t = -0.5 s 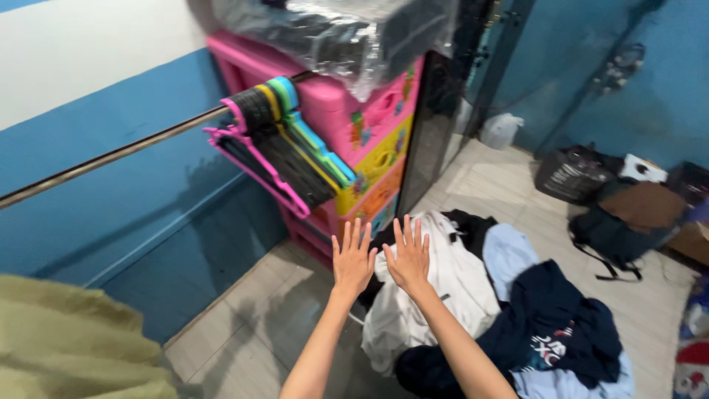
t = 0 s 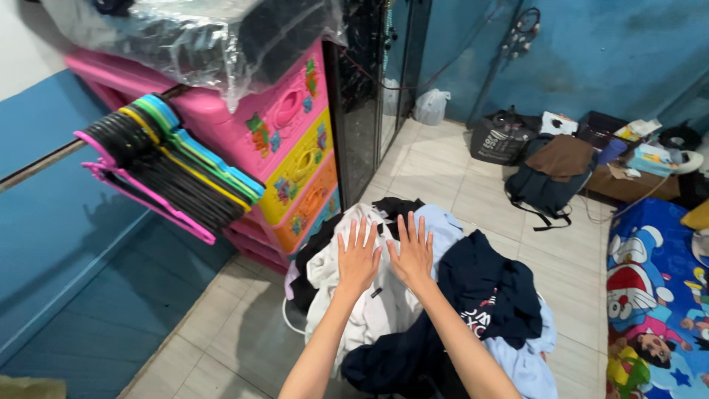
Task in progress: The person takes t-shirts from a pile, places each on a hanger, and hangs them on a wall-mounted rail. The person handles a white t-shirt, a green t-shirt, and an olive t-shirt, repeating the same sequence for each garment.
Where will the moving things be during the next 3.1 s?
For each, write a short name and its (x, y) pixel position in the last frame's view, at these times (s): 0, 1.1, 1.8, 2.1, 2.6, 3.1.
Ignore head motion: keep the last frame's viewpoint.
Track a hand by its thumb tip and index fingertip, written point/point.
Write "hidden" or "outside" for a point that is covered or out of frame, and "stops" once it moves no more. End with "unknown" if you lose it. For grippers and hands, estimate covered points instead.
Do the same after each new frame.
white t-shirt: (366, 290) (372, 284) (344, 284) (330, 237) (387, 284) (389, 281)
left hand: (380, 248)/(374, 222) (359, 259)/(351, 255) (299, 220)/(302, 220) (275, 184)/(284, 181) (366, 306)/(349, 313) (354, 233)/(351, 225)
right hand: (388, 243)/(401, 216) (402, 290)/(418, 273) (367, 229)/(363, 220) (378, 142)/(372, 132) (446, 246)/(453, 255) (456, 247)/(453, 253)

